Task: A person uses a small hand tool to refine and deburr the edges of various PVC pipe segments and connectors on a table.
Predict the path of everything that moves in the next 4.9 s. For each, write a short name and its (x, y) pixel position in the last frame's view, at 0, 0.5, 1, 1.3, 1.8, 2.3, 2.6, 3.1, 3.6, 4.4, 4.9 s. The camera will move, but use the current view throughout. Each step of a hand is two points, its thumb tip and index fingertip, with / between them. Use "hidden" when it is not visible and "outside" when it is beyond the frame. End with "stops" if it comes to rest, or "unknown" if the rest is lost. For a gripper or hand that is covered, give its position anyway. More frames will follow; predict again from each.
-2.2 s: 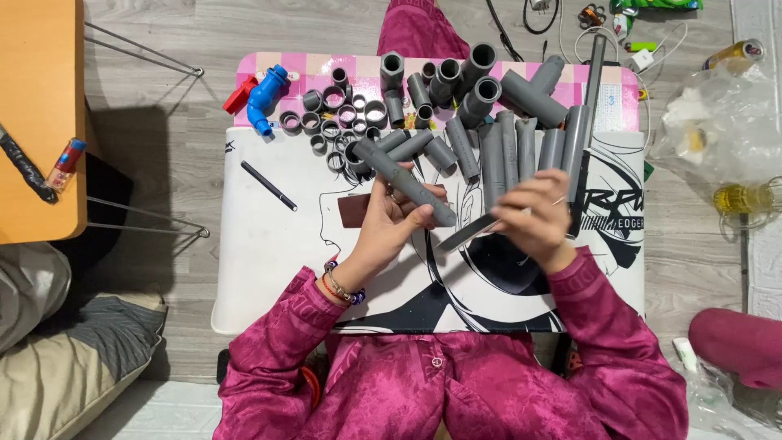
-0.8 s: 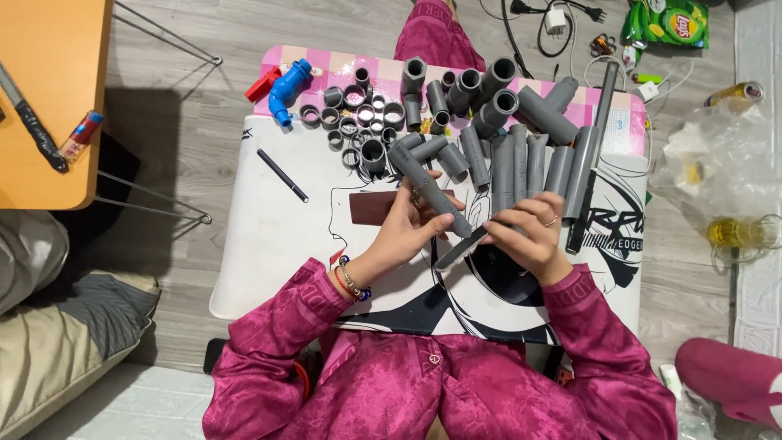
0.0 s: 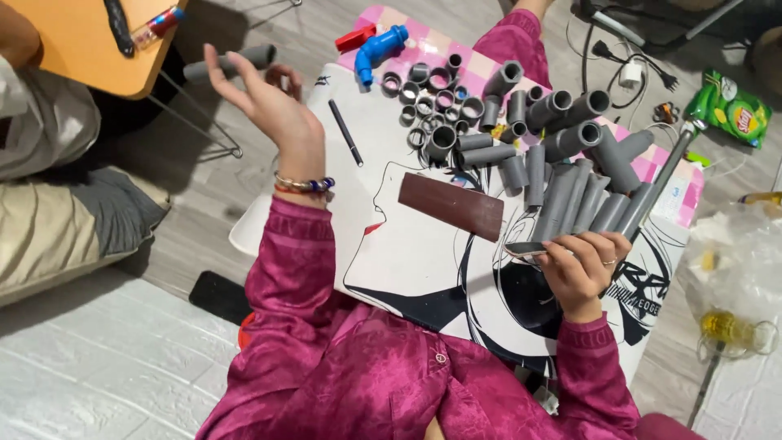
gray PVC pipe segment with tapered end: (229, 64) (253, 45) (503, 175) (516, 200) (523, 204) (513, 181) (478, 157) (491, 204) (495, 211) stops
flat black sanding file: (550, 247) (544, 254) (540, 256) (535, 255) (538, 266) (536, 260) (538, 242) (557, 239) (560, 242) (541, 254) (573, 239)
left hand: (231, 61)/(207, 47) (310, 48)/(250, 21) (504, 239)/(509, 208) (511, 260)/(518, 229) (511, 258)/(536, 226) (494, 203)/(501, 166) (468, 165)/(483, 153) (508, 226)/(508, 206) (511, 233)/(511, 215) stops
right hand: (535, 240)/(546, 244) (529, 251)/(540, 249) (532, 258)/(536, 251) (531, 258)/(533, 252) (544, 254)/(537, 258) (543, 249)/(537, 252) (543, 239)/(539, 239) (564, 236)/(562, 238) (568, 238)/(564, 241) (544, 249)/(547, 247) (564, 240)/(575, 233)

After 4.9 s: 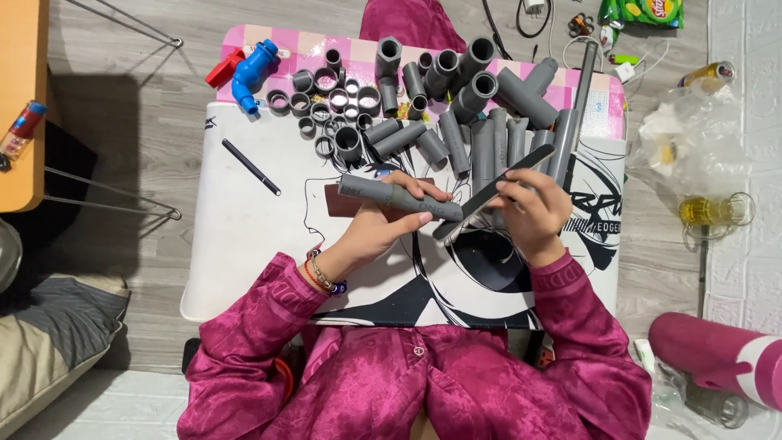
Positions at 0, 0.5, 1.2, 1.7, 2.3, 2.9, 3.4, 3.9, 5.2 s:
gray PVC pipe segment with tapered end: (401, 198) (396, 195) (298, 222) hidden hidden (405, 183) (407, 185) (407, 166) (416, 177)
flat black sanding file: (492, 192) (472, 212) (499, 207) (480, 208) (476, 209) (477, 198) (481, 198) (517, 202) (511, 195)
left hand: (429, 214)/(420, 198) (428, 211)/(414, 196) (316, 291)/(325, 237) unknown
right hand: (485, 196)/(493, 185) (471, 212)/(486, 199) (501, 212)/(512, 191) (478, 214)/(491, 194) (475, 215)/(486, 196) (483, 196)/(485, 182) (486, 194)/(492, 182) (516, 200)/(528, 174) (488, 208)/(509, 188)

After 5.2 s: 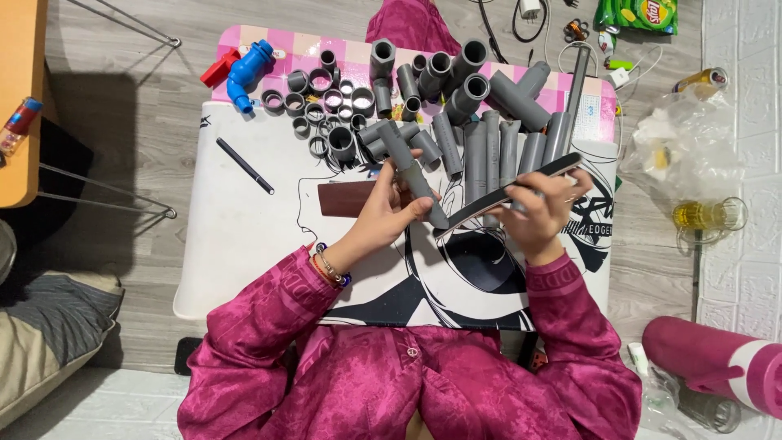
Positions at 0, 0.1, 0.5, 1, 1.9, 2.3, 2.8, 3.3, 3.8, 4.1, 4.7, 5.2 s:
gray PVC pipe segment with tapered end: (413, 175) (412, 174) (411, 172) (411, 172) (411, 174) (412, 173) (392, 163) (402, 173) (407, 179) stops
flat black sanding file: (507, 193) (484, 204) (491, 198) (476, 207) (485, 205) (501, 196) (500, 201) (479, 195) (472, 200) (491, 190) (480, 199) (487, 193)
left hand: (430, 198)/(418, 149) (429, 197)/(417, 148) (429, 196)/(416, 150) (428, 196)/(415, 150) (432, 197)/(417, 150) (434, 199)/(418, 150) (411, 180)/(397, 135) (421, 190)/(410, 154) (427, 197)/(416, 162) stops
right hand: (484, 206)/(505, 186) (464, 217)/(481, 201) (469, 209)/(485, 193) (458, 217)/(470, 206) (466, 217)/(479, 202) (477, 207)/(493, 192) (507, 195)/(514, 180) (483, 192)/(491, 182) (476, 197)/(483, 186) (491, 183)/(502, 171) (477, 194)/(493, 180) (487, 191)/(501, 180)

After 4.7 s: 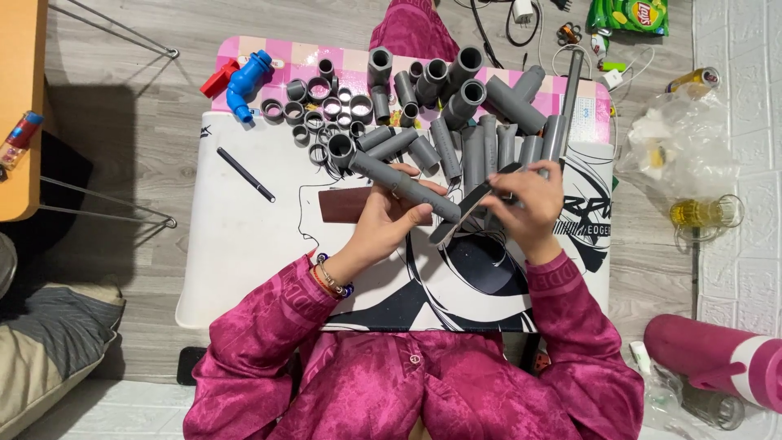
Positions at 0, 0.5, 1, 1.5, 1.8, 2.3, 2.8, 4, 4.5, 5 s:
gray PVC pipe segment with tapered end: (406, 186) (406, 186) (409, 186) (411, 188) (411, 188) (406, 181) (425, 185) (416, 182) stops
flat black sanding file: (477, 203) (483, 197) (468, 208) (457, 214) (473, 202) (529, 176) (486, 198) (486, 210) (466, 215) (475, 207)
left hand: (428, 205)/(416, 172) (428, 204)/(415, 172) (431, 206)/(419, 174) (434, 209)/(422, 177) (432, 208)/(421, 175) (425, 199)/(408, 148) (431, 209)/(411, 152) (432, 207)/(394, 148) stops
right hand: (473, 198)/(489, 184) (483, 195)/(497, 184) (468, 205)/(478, 191) (458, 213)/(467, 198) (472, 202)/(482, 186) (532, 167)/(533, 166) (474, 213)/(483, 190) (473, 216)/(480, 206) (455, 224)/(462, 216) (467, 215)/(474, 206)

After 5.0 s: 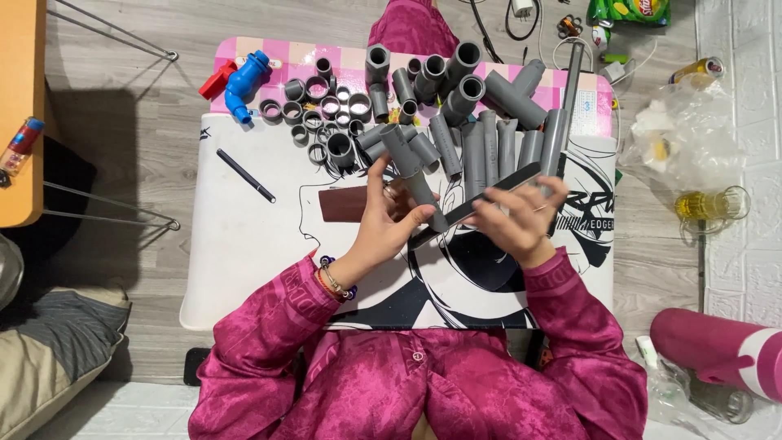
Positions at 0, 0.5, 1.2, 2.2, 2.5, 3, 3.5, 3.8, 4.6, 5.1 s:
gray PVC pipe segment with tapered end: (414, 178) (409, 169) (393, 160) (403, 171) (406, 180) (407, 187) (402, 188) (402, 189) (391, 181) (404, 191)
flat black sanding file: (475, 204) (566, 188) (525, 176) (469, 205) (483, 195) (466, 208) (468, 204) (469, 203) (516, 184) (482, 196)
left hand: (432, 206)/(392, 146) (426, 201)/(391, 146) (441, 212)/(423, 168) (423, 195)/(362, 134) (431, 208)/(377, 148) (430, 209)/(374, 153) (427, 209)/(374, 157) (429, 209)/(378, 159) (422, 203)/(360, 153) (432, 211)/(381, 162)
right hand: (467, 212)/(474, 203) (564, 146)/(556, 165) (510, 173)/(529, 178) (469, 200)/(466, 195) (483, 181)/(485, 187) (466, 208)/(463, 203) (469, 197)/(474, 196) (469, 195)/(475, 194) (529, 175)/(532, 164) (476, 204)/(483, 185)

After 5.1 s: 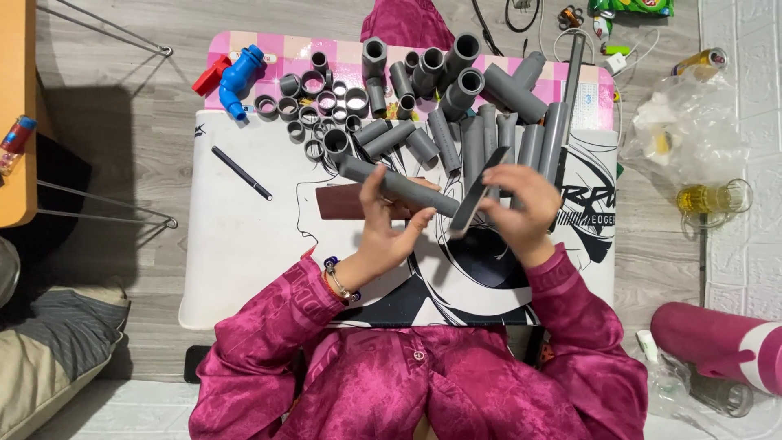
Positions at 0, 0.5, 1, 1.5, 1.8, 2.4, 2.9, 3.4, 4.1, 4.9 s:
gray PVC pipe segment with tapered end: (401, 188) (399, 195) (397, 198) (399, 199) (398, 197) (404, 205) (400, 208) (399, 204) (399, 203) (417, 208)
flat black sanding file: (479, 192) (456, 203) (462, 198) (458, 198) (453, 200) (463, 205) (458, 202) (458, 203) (479, 202) (713, 200)
left hand: (429, 208)/(376, 159) (428, 213)/(370, 171) (428, 215)/(375, 177) (433, 214)/(381, 178) (433, 212)/(380, 176) (442, 222)/(394, 183) (442, 223)/(395, 184) (440, 221)/(393, 185) (438, 218)/(396, 187) (448, 233)/(447, 210)
right hand: (473, 201)/(481, 181) (441, 243)/(455, 195) (444, 232)/(464, 189) (439, 235)/(460, 192) (446, 229)/(459, 203) (437, 232)/(452, 203) (436, 229)/(469, 193) (433, 230)/(485, 162) (459, 238)/(518, 166) (666, 180)/(692, 178)

